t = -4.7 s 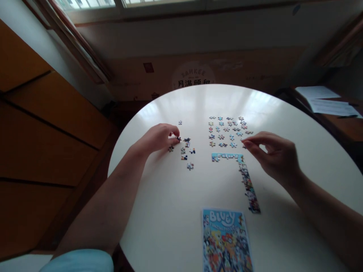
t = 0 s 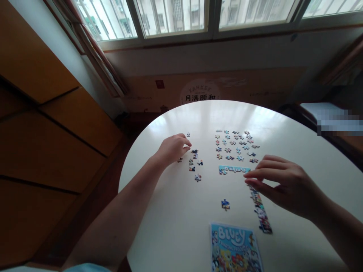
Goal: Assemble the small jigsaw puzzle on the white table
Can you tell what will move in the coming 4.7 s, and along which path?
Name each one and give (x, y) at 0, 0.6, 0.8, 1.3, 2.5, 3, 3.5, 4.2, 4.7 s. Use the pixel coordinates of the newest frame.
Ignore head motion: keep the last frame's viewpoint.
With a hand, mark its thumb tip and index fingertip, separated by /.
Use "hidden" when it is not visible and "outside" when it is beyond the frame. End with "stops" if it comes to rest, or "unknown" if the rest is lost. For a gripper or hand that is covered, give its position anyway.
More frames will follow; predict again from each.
left hand: (188, 148)/(190, 148) (188, 150)/(189, 152) (190, 154)/(187, 157) (183, 144)/(181, 146) (186, 137)/(186, 144) (174, 128)/(177, 130) (166, 126)/(170, 134) (167, 126)/(169, 139) (172, 130)/(167, 144)

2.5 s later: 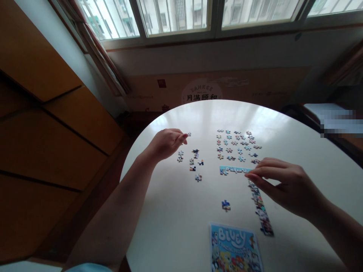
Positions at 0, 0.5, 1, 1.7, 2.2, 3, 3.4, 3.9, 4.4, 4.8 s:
left hand: (186, 136)/(187, 143) (174, 127)/(178, 129) (167, 125)/(171, 133) (168, 125)/(170, 138) (173, 129)/(168, 143) (187, 137)/(180, 147) (195, 147)/(180, 157) (188, 157)/(187, 161) (184, 154)/(183, 157) (185, 149)/(185, 152)

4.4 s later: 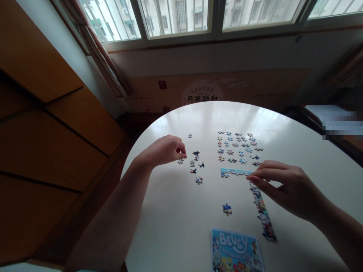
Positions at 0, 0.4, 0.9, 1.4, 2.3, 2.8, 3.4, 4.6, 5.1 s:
blue and orange jigsaw piece: (227, 209) (227, 209) (227, 209) (227, 209) (227, 209) (227, 209) (227, 209) (228, 214) (231, 215)
dark blue corner jigsaw piece: (196, 158) (196, 158) (196, 158) (196, 158) (234, 205) (231, 224) stops
left hand: (184, 157)/(184, 160) (185, 151)/(186, 154) (190, 151)/(192, 153) (196, 159)/(194, 160) (226, 200)/(226, 200) (224, 221)/(229, 223) (220, 210)/(222, 211) (224, 222)/(220, 223) (225, 223)/(226, 226)
right hand: (252, 181)/(250, 185) (253, 180)/(251, 184) (253, 180)/(251, 183) (253, 180)/(253, 186) (252, 191)/(252, 195) (253, 235)/(245, 233) (242, 215)/(234, 215) (233, 220)/(230, 221) (232, 221)/(232, 222)

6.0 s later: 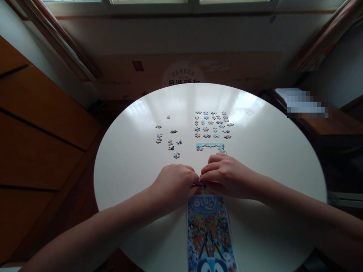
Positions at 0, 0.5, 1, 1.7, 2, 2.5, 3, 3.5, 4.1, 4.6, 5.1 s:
left hand: (198, 188)/(197, 191) (196, 187)/(195, 191) (199, 187)/(196, 189) (199, 187)/(201, 184) (197, 187)/(202, 185) (198, 188)/(203, 188) (117, 110)/(150, 122) (146, 122)/(151, 138) (167, 151)/(172, 150) (170, 150)/(174, 149) (171, 151)/(173, 150)
right hand: (203, 185)/(202, 187) (203, 188)/(203, 189) (200, 191)/(202, 187) (225, 153)/(224, 155) (225, 151)/(224, 154) (227, 146)/(225, 148) (243, 135)/(241, 117) (254, 138)/(241, 156) (252, 138)/(241, 157) (246, 139)/(236, 160) (243, 149)/(236, 170)

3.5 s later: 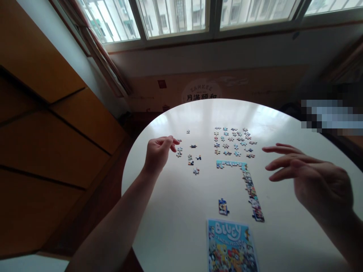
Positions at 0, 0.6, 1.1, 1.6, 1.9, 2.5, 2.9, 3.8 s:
black and multicolored edge jigsaw piece: (191, 162) (191, 163) (192, 163) (192, 163) (193, 163) (242, 197) (267, 217) (256, 212)
left hand: (173, 137)/(176, 152) (188, 164)/(192, 164) (191, 164)/(195, 163) (192, 165)/(194, 164) (194, 165)/(196, 164) (239, 194)/(243, 195) (261, 214)/(265, 213) (247, 206)/(251, 207)
right hand: (289, 163)/(274, 182) (286, 162)/(272, 182) (279, 164)/(266, 184) (278, 176)/(268, 198) (286, 184)/(278, 204) (274, 218)/(266, 217) (273, 218)/(269, 217) (268, 221)/(261, 219)

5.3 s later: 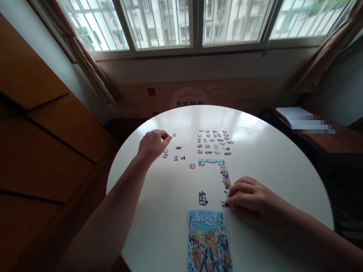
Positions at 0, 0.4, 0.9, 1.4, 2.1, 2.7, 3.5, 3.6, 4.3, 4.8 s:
navy and cream edge jigsaw piece: (183, 157) (183, 158) (197, 163) (211, 194) (206, 200) (205, 200) (209, 201) stops
left hand: (170, 137)/(169, 140) (184, 158)/(182, 157) (196, 166)/(196, 165) (208, 196)/(212, 193) (201, 198)/(192, 193) (202, 198)/(192, 193) (202, 198)/(192, 191) (201, 199)/(192, 192) (175, 147)/(175, 145) (180, 149)/(179, 149)
right hand: (235, 206)/(226, 204) (243, 191)/(234, 190) (221, 178)/(212, 175) (218, 198)/(214, 197) (212, 203)/(212, 205) (213, 205)/(212, 206) (223, 174)/(220, 175) (224, 173)/(221, 174) (229, 167)/(225, 167) (228, 168)/(224, 168)

